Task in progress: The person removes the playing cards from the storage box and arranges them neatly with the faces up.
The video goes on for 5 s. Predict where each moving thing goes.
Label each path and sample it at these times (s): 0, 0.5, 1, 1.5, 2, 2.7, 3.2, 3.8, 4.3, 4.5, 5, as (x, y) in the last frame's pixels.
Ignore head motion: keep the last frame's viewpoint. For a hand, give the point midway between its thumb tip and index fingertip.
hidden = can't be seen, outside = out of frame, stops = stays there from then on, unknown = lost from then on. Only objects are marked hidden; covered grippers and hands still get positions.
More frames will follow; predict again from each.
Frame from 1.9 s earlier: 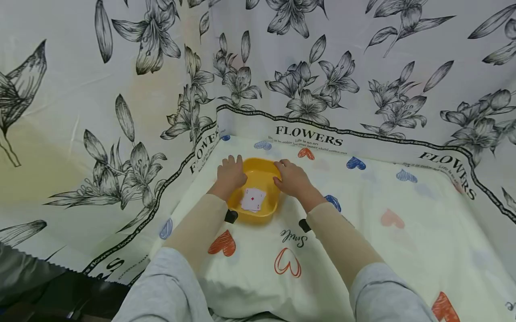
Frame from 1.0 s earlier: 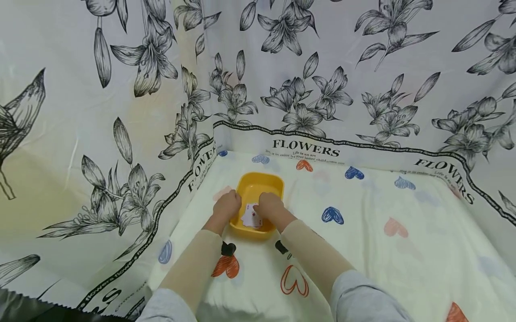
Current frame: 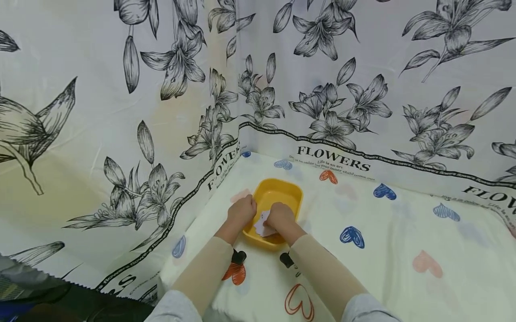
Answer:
ace of diamonds playing card: (267, 223) (287, 204) (333, 214) (329, 221) (328, 226) (324, 227) (326, 227) stops
right hand: (264, 223) (283, 199) (328, 208) (325, 215) (322, 222) (322, 224) (322, 219) (294, 196) (269, 202) (265, 208) (262, 220)

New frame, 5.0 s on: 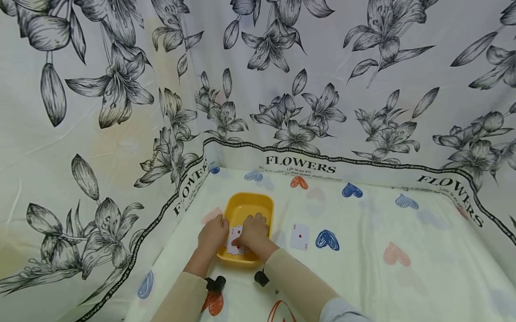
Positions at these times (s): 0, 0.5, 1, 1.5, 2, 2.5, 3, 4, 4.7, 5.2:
three of diamonds playing card: (237, 241) (239, 239) (243, 236) (242, 232) (255, 222) (280, 219) (307, 220) (332, 237) stops
right hand: (235, 236) (236, 236) (235, 228) (233, 224) (247, 214) (272, 210) (300, 212) (325, 229) stops

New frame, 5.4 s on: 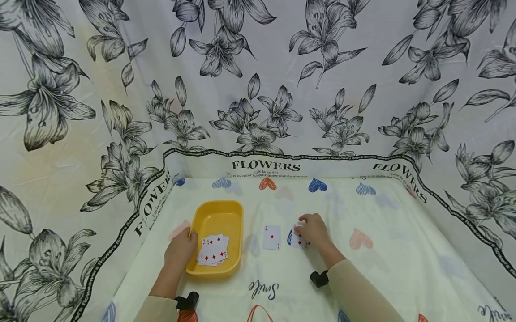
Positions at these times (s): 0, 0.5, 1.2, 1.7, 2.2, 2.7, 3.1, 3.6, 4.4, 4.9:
four of diamonds playing card: (215, 249) (215, 249) (215, 249) (215, 249) (215, 249) (211, 252) (211, 252) (212, 247) (230, 232) (270, 226)
right hand: (292, 226) (268, 212) (227, 215) (206, 227) (206, 239) (206, 247) (206, 248) (205, 240) (220, 223) (262, 215)

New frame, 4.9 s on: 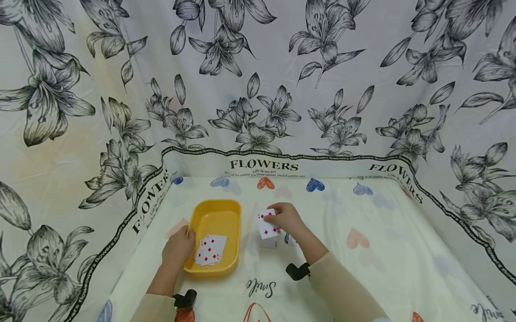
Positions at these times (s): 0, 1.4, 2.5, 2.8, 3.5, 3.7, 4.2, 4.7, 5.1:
four of diamonds playing card: (268, 224) (327, 236) stops
right hand: (260, 214) (321, 230) (308, 212) (286, 209) (233, 217) (219, 221) (202, 237) (203, 249) (206, 247)

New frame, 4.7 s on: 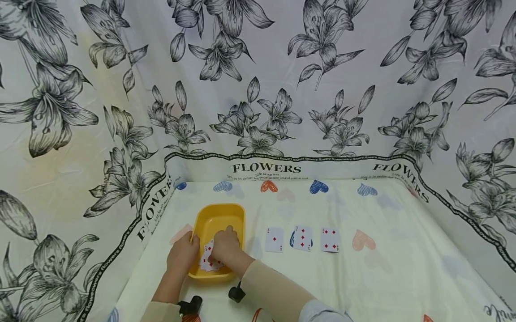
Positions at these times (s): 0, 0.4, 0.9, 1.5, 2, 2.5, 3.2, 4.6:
five of diamonds playing card: (212, 254) (213, 253) (212, 252) (213, 249) (231, 234) (260, 227) (299, 229) (361, 242)
right hand: (208, 253) (210, 252) (208, 245) (207, 239) (226, 225) (256, 218) (297, 220) (360, 235)

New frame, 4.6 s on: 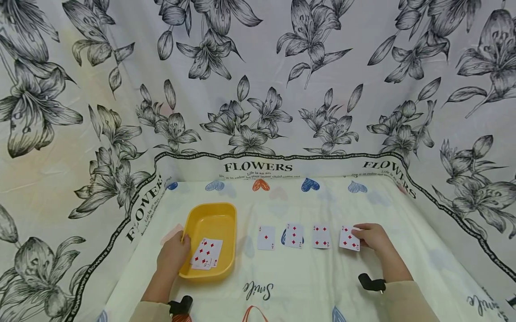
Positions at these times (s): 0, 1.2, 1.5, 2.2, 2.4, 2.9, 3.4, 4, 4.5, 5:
right hand: (350, 232) (353, 236) (350, 231) (304, 215) (290, 213) (258, 217) (227, 226) (201, 241) (200, 252) (201, 252)

